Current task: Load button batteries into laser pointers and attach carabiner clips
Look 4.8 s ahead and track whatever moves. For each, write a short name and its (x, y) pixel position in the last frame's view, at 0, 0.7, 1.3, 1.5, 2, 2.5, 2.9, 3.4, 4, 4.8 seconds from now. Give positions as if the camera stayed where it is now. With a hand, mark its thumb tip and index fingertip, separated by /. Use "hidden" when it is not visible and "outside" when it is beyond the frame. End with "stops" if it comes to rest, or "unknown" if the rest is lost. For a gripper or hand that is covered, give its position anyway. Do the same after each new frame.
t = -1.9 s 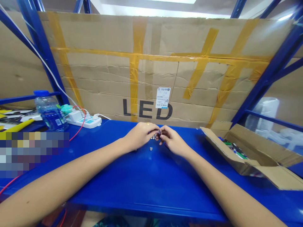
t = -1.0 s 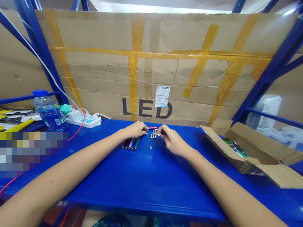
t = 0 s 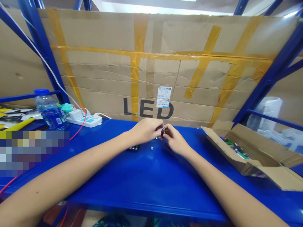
red laser pointer: (162, 132) (163, 133) (162, 131) (163, 131) (160, 133) (153, 130) (151, 128) (152, 132) (155, 134) (156, 135)
silver end cap: (152, 148) (152, 148) (152, 148) (152, 148) (152, 148) (152, 148) (152, 147) (164, 129) (158, 134) (159, 136)
button battery: (148, 135) (148, 135) (149, 134) (155, 125) (159, 129) hidden hidden hidden hidden hidden
left hand: (161, 129)/(162, 130) (147, 131)/(149, 133) (148, 136)/(148, 136) (154, 126)/(156, 126) (159, 129)/(162, 130) (159, 133)/(158, 129) (153, 125)/(156, 124) (157, 135)/(158, 132) (156, 137)/(156, 139) (155, 137)/(156, 138)
right hand: (163, 134)/(162, 132) (163, 136)/(163, 132) (163, 135)/(160, 130) (163, 135)/(161, 130) (160, 137)/(157, 132) (156, 136)/(154, 131) (153, 147)/(151, 147) (166, 128)/(164, 130) (157, 134)/(160, 136) (156, 134)/(161, 137)

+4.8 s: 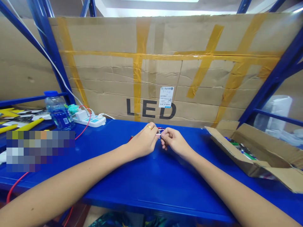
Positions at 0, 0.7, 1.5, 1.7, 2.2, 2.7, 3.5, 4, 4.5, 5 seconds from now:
carabiner clip: hidden hidden hidden hidden hidden hidden (171, 145) (167, 147) (165, 138) (164, 137)
left hand: (158, 136)/(159, 137) (157, 136)/(157, 138) (158, 134)/(158, 138) (159, 137)/(158, 139) (160, 138)/(160, 138) (158, 138)/(158, 140) (158, 133)/(158, 133) (155, 133)/(158, 130) (159, 138)/(163, 134) (158, 137)/(160, 136)
right hand: (159, 133)/(163, 136) (160, 133)/(164, 136) (162, 132)/(166, 136) (160, 134)/(165, 137) (159, 133)/(165, 136) (160, 135)/(165, 137) (168, 127)/(170, 131) (169, 152)/(168, 154) (162, 138)/(164, 137) (160, 136)/(161, 137)

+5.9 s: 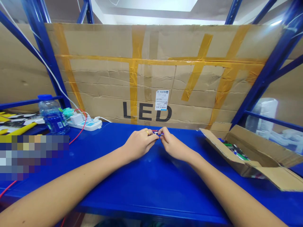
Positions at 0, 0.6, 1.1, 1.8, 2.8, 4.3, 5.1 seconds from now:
left hand: (155, 140)/(158, 138) (156, 139)/(159, 137) (155, 139)/(157, 137) (156, 138)/(159, 136) (156, 137)/(157, 138) (139, 116)/(151, 121) (141, 116)/(151, 123)
right hand: (160, 137)/(158, 136) (160, 136)/(159, 137) (162, 138)/(160, 138) (163, 138)/(160, 139) (168, 140)/(159, 135) (159, 138)/(157, 141) (158, 140)/(153, 141)

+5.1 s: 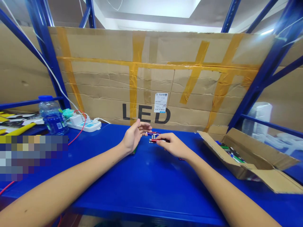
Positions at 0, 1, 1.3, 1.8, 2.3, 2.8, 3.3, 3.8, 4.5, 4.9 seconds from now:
red laser pointer: (156, 141) (157, 140) (157, 141) (158, 140) (158, 141) (159, 138) (159, 139) (160, 139) (156, 134) (155, 125)
left hand: (140, 118)/(150, 125) (139, 116)/(148, 123) (138, 116)/(147, 123) (138, 116)/(147, 124) (138, 116)/(147, 124) (138, 116)/(148, 124) (138, 117)/(148, 125) (137, 117)/(148, 125) (154, 135)/(154, 133) (150, 125)/(152, 126)
right hand: (157, 141)/(152, 143) (157, 142)/(152, 143) (157, 141)/(151, 142) (158, 141)/(152, 142) (158, 141)/(152, 143) (157, 139)/(156, 143) (158, 140)/(155, 143) (158, 139)/(155, 142) (155, 137)/(151, 134) (162, 127)/(157, 127)

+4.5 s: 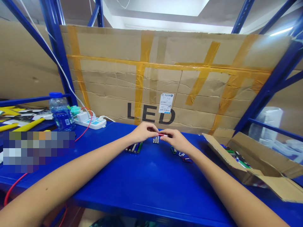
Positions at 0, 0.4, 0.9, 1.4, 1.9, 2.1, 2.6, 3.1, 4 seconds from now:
red laser pointer: (162, 134) (159, 125) (157, 124) (156, 127) (156, 130) (156, 130) stops
left hand: (159, 135)/(159, 134) (155, 126)/(157, 126) (152, 124)/(154, 125) (150, 127)/(154, 127) (150, 129)/(154, 130) (151, 130)/(155, 130) (152, 129)/(156, 130) (151, 126)/(153, 127) (142, 139)/(146, 142)
right hand: (160, 137)/(156, 134) (166, 127)/(161, 127) (162, 125)/(162, 126) (162, 128)/(161, 129) (163, 130)/(158, 129) (162, 130)/(157, 131) (161, 130)/(157, 131) (162, 127)/(158, 127) (147, 150)/(145, 148)

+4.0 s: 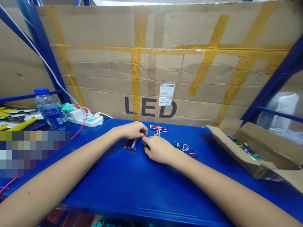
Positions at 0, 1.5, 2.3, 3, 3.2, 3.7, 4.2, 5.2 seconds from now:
green laser pointer: (142, 139) (175, 130) (173, 134) (173, 135) (172, 135) (172, 135) (172, 136) (166, 138)
button battery: hidden hidden (158, 132) (158, 133) (157, 133) (155, 133) (150, 134) (150, 140)
left hand: (141, 135)/(146, 138) (152, 133)/(158, 135) (150, 132)/(160, 135) (150, 132)/(158, 135) (150, 132)/(157, 135) (149, 131)/(155, 134) (143, 132)/(151, 136) (147, 139)/(149, 141)
right hand: (147, 147)/(145, 145) (177, 135)/(174, 131) (175, 138)/(172, 135) (175, 139)/(171, 136) (174, 140)/(170, 137) (174, 140)/(170, 137) (174, 140)/(170, 137) (169, 144)/(165, 143)

